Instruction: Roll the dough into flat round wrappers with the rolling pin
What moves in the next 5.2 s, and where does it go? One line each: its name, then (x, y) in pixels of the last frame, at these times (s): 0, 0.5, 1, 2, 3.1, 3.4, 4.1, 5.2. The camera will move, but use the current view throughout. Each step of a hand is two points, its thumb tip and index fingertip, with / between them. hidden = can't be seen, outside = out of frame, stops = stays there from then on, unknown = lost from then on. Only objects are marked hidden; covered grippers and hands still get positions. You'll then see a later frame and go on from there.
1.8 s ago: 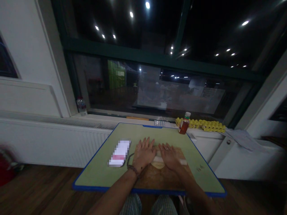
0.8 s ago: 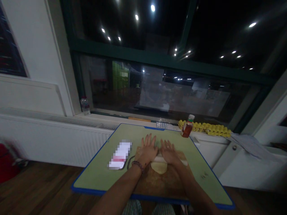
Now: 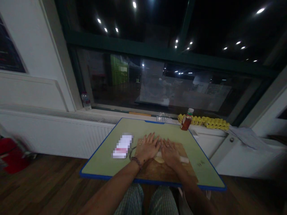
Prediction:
wooden rolling pin: (162, 155) (163, 156) (163, 153) (162, 160) (162, 158) (160, 160) hidden (178, 143)
flat piece of dough: (159, 158) (159, 160) (160, 157) (161, 154) (161, 153) (159, 153) (160, 154) (159, 152)
left hand: (159, 145)/(159, 137) (158, 145)/(159, 139) (158, 140)/(156, 133) (156, 153)/(159, 144) (159, 157)/(160, 147) (149, 159)/(152, 148) (165, 164)/(164, 153) (152, 150)/(155, 148)

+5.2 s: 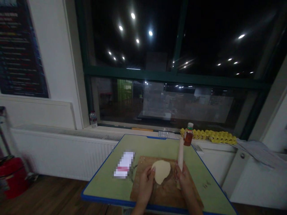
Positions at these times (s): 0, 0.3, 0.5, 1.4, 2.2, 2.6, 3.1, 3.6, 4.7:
wooden rolling pin: (181, 160) (177, 162) (175, 163) (171, 168) (164, 172) (164, 170) (166, 174) (165, 167) (172, 162)
flat piece of dough: (161, 170) (160, 179) (160, 182) (161, 184) (161, 184) (161, 184) (161, 184) (161, 184) (162, 176)
left hand: (154, 168)/(157, 166) (156, 184)/(156, 170) (156, 184)/(156, 174) (150, 190)/(150, 174) (157, 161)/(155, 161) (156, 161)/(157, 158) (156, 163)/(158, 159) (155, 155)/(156, 152) (158, 187)/(163, 181)
right hand: (176, 164)/(176, 164) (174, 166)/(173, 166) (173, 167)/(172, 167) (170, 170)/(167, 166) (173, 165)/(170, 160) (174, 165)/(170, 158) (176, 173)/(172, 166) (171, 158)/(171, 153) (170, 161)/(171, 160)

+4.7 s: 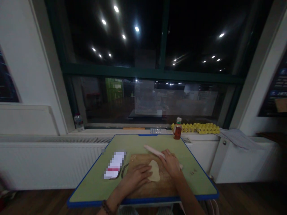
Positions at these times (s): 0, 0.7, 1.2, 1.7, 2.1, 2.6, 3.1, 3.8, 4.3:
wooden rolling pin: (162, 156) (164, 156) (164, 156) (160, 159) (156, 173) (156, 174) (158, 176) (155, 171) (154, 179)
right hand: (161, 155)/(162, 155) (162, 155)/(162, 155) (162, 155)/(162, 155) (159, 158)/(158, 157) (153, 174)/(154, 169) (163, 168)/(160, 161) (160, 170)/(159, 162) (157, 162)/(156, 156) (155, 171)/(155, 164)

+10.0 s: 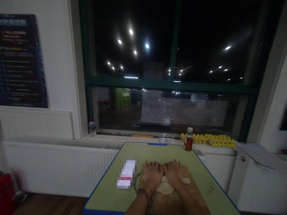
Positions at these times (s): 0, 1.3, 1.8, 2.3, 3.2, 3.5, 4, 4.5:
left hand: (161, 168)/(160, 169) (161, 166)/(160, 164) (161, 162)/(157, 155) (162, 170)/(161, 163) (161, 164)/(158, 158) (162, 170)/(162, 162) (164, 172)/(162, 165) (164, 173)/(162, 164)
right hand: (167, 168)/(164, 167) (165, 167)/(164, 166) (163, 166)/(164, 162) (165, 169)/(164, 166) (165, 167)/(163, 166) (165, 169)/(164, 167) (176, 177)/(172, 172) (177, 174)/(175, 169)

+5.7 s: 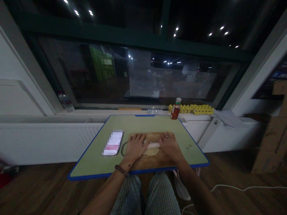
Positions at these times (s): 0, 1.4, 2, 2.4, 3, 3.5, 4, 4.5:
left hand: (148, 140)/(146, 135) (149, 139)/(146, 133) (149, 137)/(145, 132) (150, 144)/(148, 138) (150, 142)/(147, 137) (149, 138)/(147, 134) (152, 148)/(149, 138) (150, 135)/(143, 127)
right hand: (161, 140)/(160, 137) (159, 138)/(157, 134) (157, 136)/(156, 132) (159, 142)/(156, 138) (157, 140)/(156, 135) (156, 138)/(154, 135) (157, 144)/(155, 137) (153, 135)/(151, 132)

